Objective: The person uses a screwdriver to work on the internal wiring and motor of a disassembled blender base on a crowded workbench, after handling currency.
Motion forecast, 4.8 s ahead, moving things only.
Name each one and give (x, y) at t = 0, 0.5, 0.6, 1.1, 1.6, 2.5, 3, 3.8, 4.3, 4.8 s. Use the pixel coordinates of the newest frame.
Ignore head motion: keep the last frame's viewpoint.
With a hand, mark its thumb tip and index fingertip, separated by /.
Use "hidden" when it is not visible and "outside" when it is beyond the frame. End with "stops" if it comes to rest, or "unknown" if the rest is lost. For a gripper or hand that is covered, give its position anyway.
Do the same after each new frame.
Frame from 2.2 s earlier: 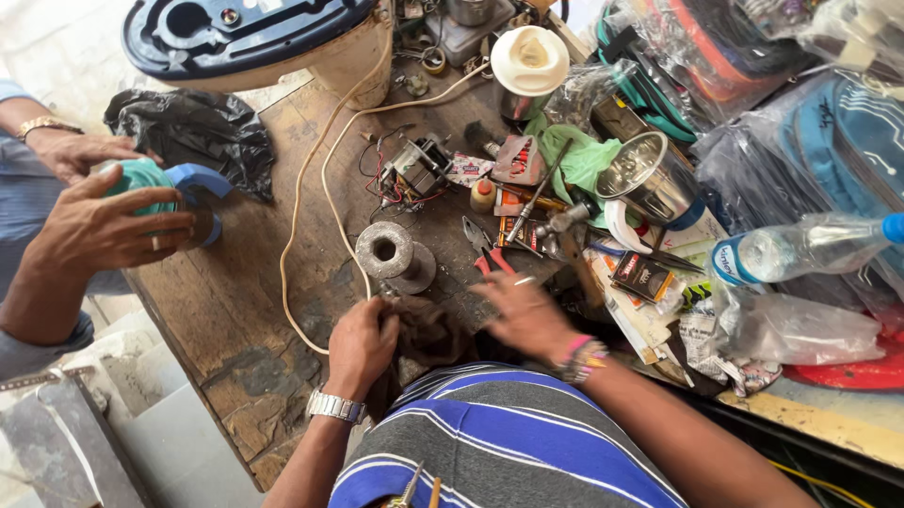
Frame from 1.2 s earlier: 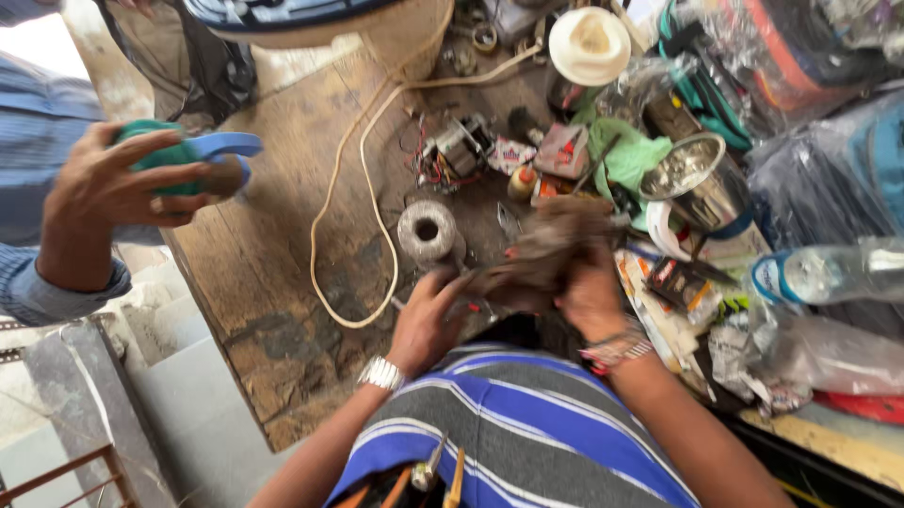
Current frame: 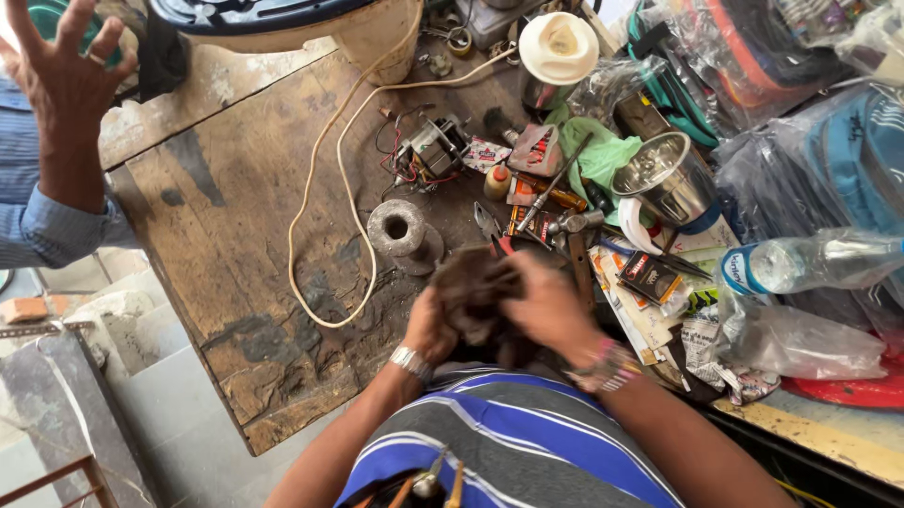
brown cloth rag: (477, 296) (717, 344) (716, 347) (346, 262) (570, 180) (605, 328) (557, 324) (425, 284) (473, 303) (409, 213)
spool-shaped metal stand: (404, 236) (404, 236) (404, 236) (399, 238) (394, 241) (298, 252) (316, 272) (266, 374) (264, 358) (259, 364)
steel socket rod: (531, 213) (582, 158) (593, 150) (582, 172) stops
left hand: (444, 277)/(457, 269) (618, 170)/(602, 157) (632, 166)/(612, 146) (417, 274)/(406, 258) (436, 245)/(420, 229) (300, 217)/(313, 222) (318, 227)/(326, 232) (272, 339)/(277, 348) (270, 326)/(272, 333) (267, 336)/(263, 339)
right hand: (510, 304)/(501, 271) (721, 359)/(745, 334) (719, 363)/(744, 332) (409, 254)/(383, 225) (600, 198)/(606, 174) (648, 343)/(655, 311) (598, 328)/(610, 286) (456, 280)/(445, 241) (508, 288)/(492, 250) (399, 236)/(386, 210)

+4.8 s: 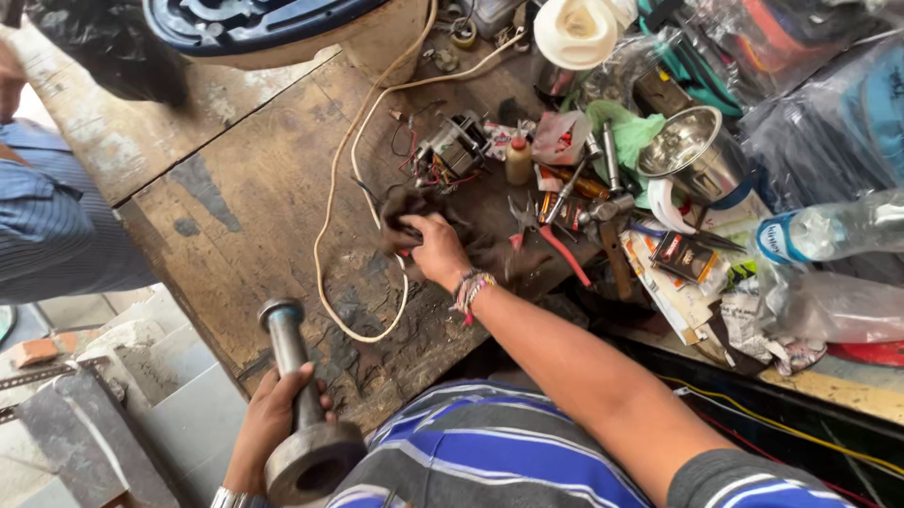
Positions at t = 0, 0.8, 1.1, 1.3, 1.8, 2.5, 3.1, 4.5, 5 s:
brown cloth rag: (431, 226) (465, 318) (545, 323) (552, 338) (483, 351) (416, 371) (417, 370) (419, 359) (428, 369)
spool-shaped metal stand: (301, 398) (320, 348) (406, 298) (437, 252) (442, 240) stops
red-handled pliers: (544, 236) (544, 236) (544, 236) (544, 236) (544, 236) (512, 252) (521, 255) stops
left hand: (305, 369)/(301, 370) (335, 355)/(327, 333) (455, 306)/(439, 294) (470, 265)/(456, 242) (463, 349)/(462, 313) (399, 377)/(393, 349) (402, 375)/(397, 344) (408, 369)/(404, 337) (416, 380)/(409, 345)
right hand: (423, 250)/(407, 225) (517, 347)/(488, 318) (575, 370)/(567, 330) (587, 390)/(570, 345) (501, 356)/(490, 317) (482, 315)/(514, 267) (497, 317)/(491, 304) (581, 286)/(579, 280) (686, 106)/(687, 102)

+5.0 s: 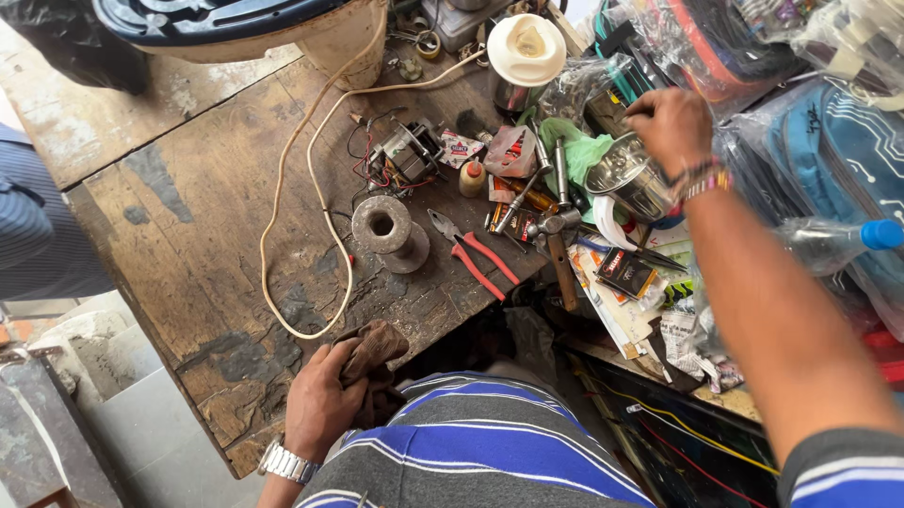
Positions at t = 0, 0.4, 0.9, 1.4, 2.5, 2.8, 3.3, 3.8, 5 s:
brown cloth rag: (374, 364) (362, 376) (379, 364) (387, 361) (416, 344) (331, 372) (222, 432) (374, 381) (374, 381)
steel blender jar with white handle: (633, 178) (633, 178) (661, 175) (718, 210) (688, 204) stops
blue-green banknote: hidden hidden hidden hidden (99, 286) (99, 286) (99, 286) (178, 298) (362, 358)
left hand: (362, 375)/(357, 340) (355, 388)/(343, 352) (370, 377)/(366, 340) (382, 373)/(381, 336) (404, 317)/(425, 317) (345, 371)/(303, 355) (371, 374)/(366, 347) (291, 404)/(272, 383) (354, 413)/(350, 352)
right hand: (628, 119)/(629, 115) (640, 114)/(642, 106) (674, 174)/(693, 160) (778, 165)/(774, 163) (443, 381)/(401, 344) (461, 348)/(448, 330) (416, 246)/(414, 260) (205, 289)/(226, 270) (441, 336)/(429, 312)

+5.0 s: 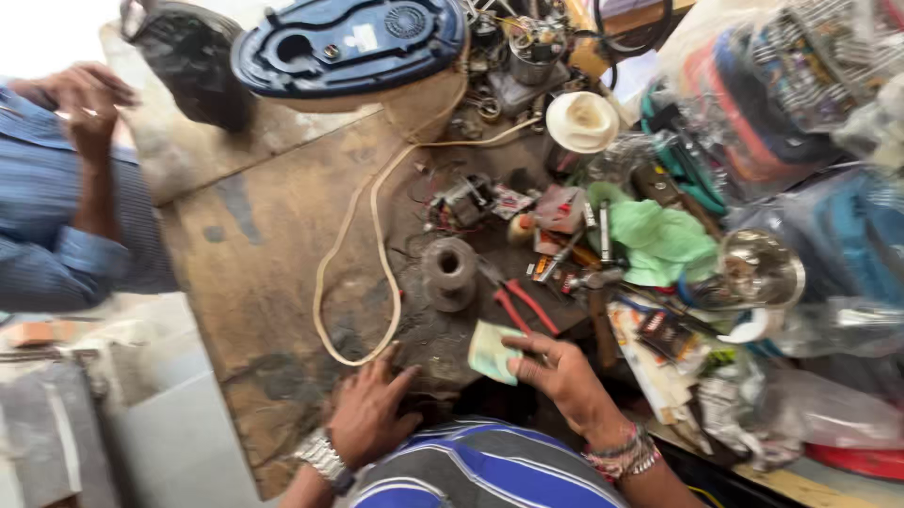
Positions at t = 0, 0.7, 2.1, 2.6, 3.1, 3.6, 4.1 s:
blue-green banknote: (496, 351) (557, 370) (559, 367) (557, 369) (555, 374) (545, 371) (533, 381)
left hand: (417, 419)/(419, 358) (417, 297)/(416, 287) (413, 184)/(423, 177) (437, 166)/(443, 163) (390, 160)/(385, 157) (410, 275)/(417, 244) (407, 329)/(406, 291)
right hand: (517, 353)/(504, 329) (593, 357)/(570, 356) (596, 377)/(583, 374) (591, 384)/(575, 377) (590, 383)/(575, 378) (590, 381)/(576, 376) (580, 380)/(562, 373)

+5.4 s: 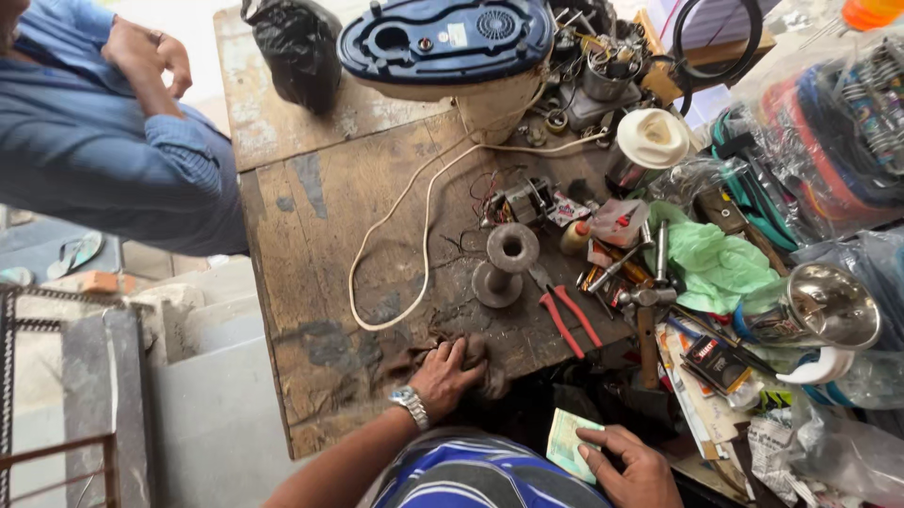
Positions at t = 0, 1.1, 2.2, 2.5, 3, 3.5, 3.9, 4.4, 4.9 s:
brown cloth rag: (452, 367) (405, 273) (467, 332) (435, 345) (416, 365) (403, 361) stops
blue-green banknote: (575, 443) (567, 449) (564, 440) (574, 422) (578, 386) (455, 383) (433, 393) (517, 387) (546, 399)
yellow banknote: hidden hidden hidden (208, 75) (208, 75) (208, 75) (405, 335) (549, 367) (567, 385)
left hand: (464, 385)/(485, 361) (422, 281)/(438, 274) (496, 345)/(514, 335) (464, 347)/(466, 342) (435, 368)/(441, 354) (445, 374)/(447, 371) (420, 386)/(421, 379) (509, 371)/(501, 365) (511, 386)/(540, 358)
right hand: (582, 446)/(582, 430) (577, 459)/(578, 444) (577, 441)/(577, 428) (588, 435)/(589, 421) (583, 402)/(585, 380) (466, 373)/(462, 353) (405, 332)/(412, 336) (553, 374)/(547, 358) (578, 391)/(574, 383)

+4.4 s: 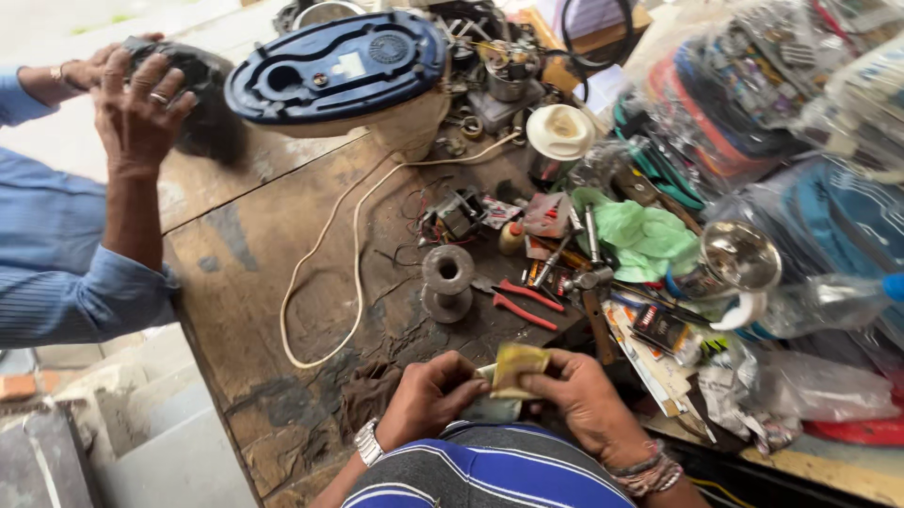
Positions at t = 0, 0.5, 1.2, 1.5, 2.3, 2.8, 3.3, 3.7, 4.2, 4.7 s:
spool-shaped metal stand: (448, 282) (448, 282) (448, 282) (448, 282) (448, 282) (448, 282) (448, 282) (448, 282) (432, 275) (440, 299)
blue-green banknote: (490, 399) (520, 404) (510, 396) (512, 394) (513, 398) hidden hidden hidden hidden hidden
yellow banknote: (518, 370) (538, 384) (513, 374) (514, 371) (513, 389) hidden hidden hidden hidden hidden
left hand: (480, 385)/(472, 380) (484, 399)/(507, 366) (468, 381)/(472, 336) (480, 384)/(484, 371) (452, 410)/(459, 382) outside/(420, 468) outside/(393, 436) (353, 419)/(367, 363) (454, 295)/(422, 256) (459, 303)/(453, 283)
right hand: (522, 380)/(514, 364) (548, 391)/(543, 383) (527, 386)/(533, 348) (526, 384)/(527, 347) (517, 396)/(510, 391) (539, 467)/(523, 450) (536, 463)/(521, 444) (561, 466)/(542, 444) (504, 338)/(500, 323) (483, 251)/(474, 224)

